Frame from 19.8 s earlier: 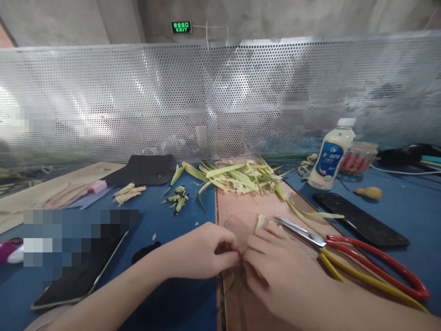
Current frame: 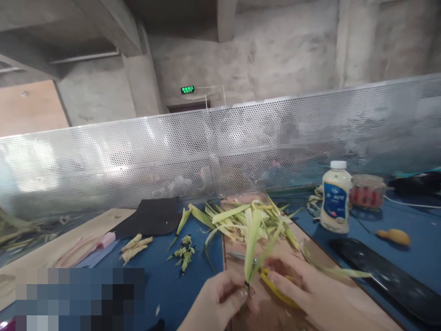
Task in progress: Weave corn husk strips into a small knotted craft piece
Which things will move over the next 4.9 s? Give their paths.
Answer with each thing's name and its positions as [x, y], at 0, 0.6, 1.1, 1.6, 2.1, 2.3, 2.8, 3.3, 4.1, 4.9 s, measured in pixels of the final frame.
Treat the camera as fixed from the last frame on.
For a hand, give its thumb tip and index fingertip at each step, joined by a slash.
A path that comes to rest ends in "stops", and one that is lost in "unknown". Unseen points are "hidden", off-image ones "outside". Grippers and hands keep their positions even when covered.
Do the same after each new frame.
tied green corn husk bundle: [251, 261] [262, 276] [266, 275] [264, 276] [264, 277] [264, 277] [264, 278] [265, 277] [272, 282] [253, 271]
scissors with red and yellow handles: [270, 274] [280, 269] stops
left hand: [250, 289]/[247, 297] [262, 315]/[258, 323] [257, 307]/[261, 321] [258, 304]/[263, 322] [258, 305]/[261, 321] [259, 306]/[262, 320] [257, 309]/[259, 323] [259, 308]/[260, 320] [267, 314]/[263, 317] [258, 293]/[252, 302]
right hand: [268, 271]/[263, 265] [268, 272]/[276, 290] [273, 272]/[283, 293] [272, 273]/[284, 296] [275, 278]/[291, 300] [274, 277]/[290, 299] [275, 278]/[291, 300] [276, 279]/[279, 291] [277, 273]/[286, 289] [268, 315]/[270, 323]

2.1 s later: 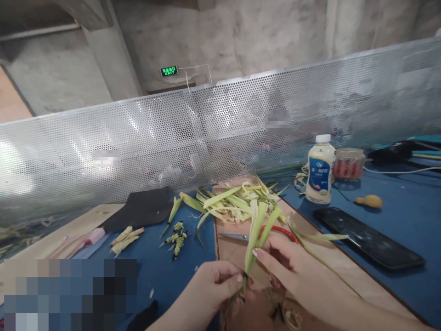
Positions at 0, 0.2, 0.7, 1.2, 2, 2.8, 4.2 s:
tied green corn husk bundle: [252, 250] [251, 250] [252, 251] [252, 250] [258, 254] [241, 247] [243, 250]
left hand: [246, 275]/[250, 288] [247, 277]/[250, 288] [245, 280]/[248, 291] [246, 278]/[248, 288] [253, 282]/[251, 285] [244, 266]/[240, 274] [249, 280]/[243, 276]
right hand: [261, 250]/[275, 267] [260, 249]/[275, 267] [260, 250]/[276, 268] [262, 251]/[265, 261] [263, 246]/[271, 258] [255, 283]/[257, 289] [260, 284]/[262, 300]

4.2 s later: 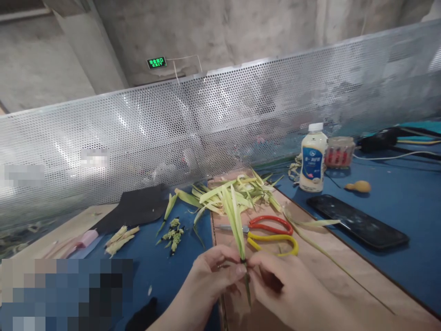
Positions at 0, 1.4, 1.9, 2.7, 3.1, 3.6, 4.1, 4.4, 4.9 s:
tied green corn husk bundle: [240, 242] [239, 247] [239, 247] [239, 248] [238, 248] [239, 248] [239, 248] [238, 248] [231, 243]
left hand: [246, 270]/[240, 266] [248, 271]/[255, 266] [248, 270]/[254, 268] [248, 270]/[254, 267] [247, 270]/[253, 268] [248, 269]/[252, 270] [248, 269]/[251, 271] [248, 268]/[250, 271] [239, 258]/[242, 262]
right hand: [257, 273]/[259, 288] [257, 277]/[260, 290] [260, 283]/[256, 293] [257, 284]/[250, 294] [256, 286]/[249, 295] [254, 286]/[248, 296] [252, 289]/[248, 294] [255, 290]/[249, 297] [252, 284]/[255, 294]

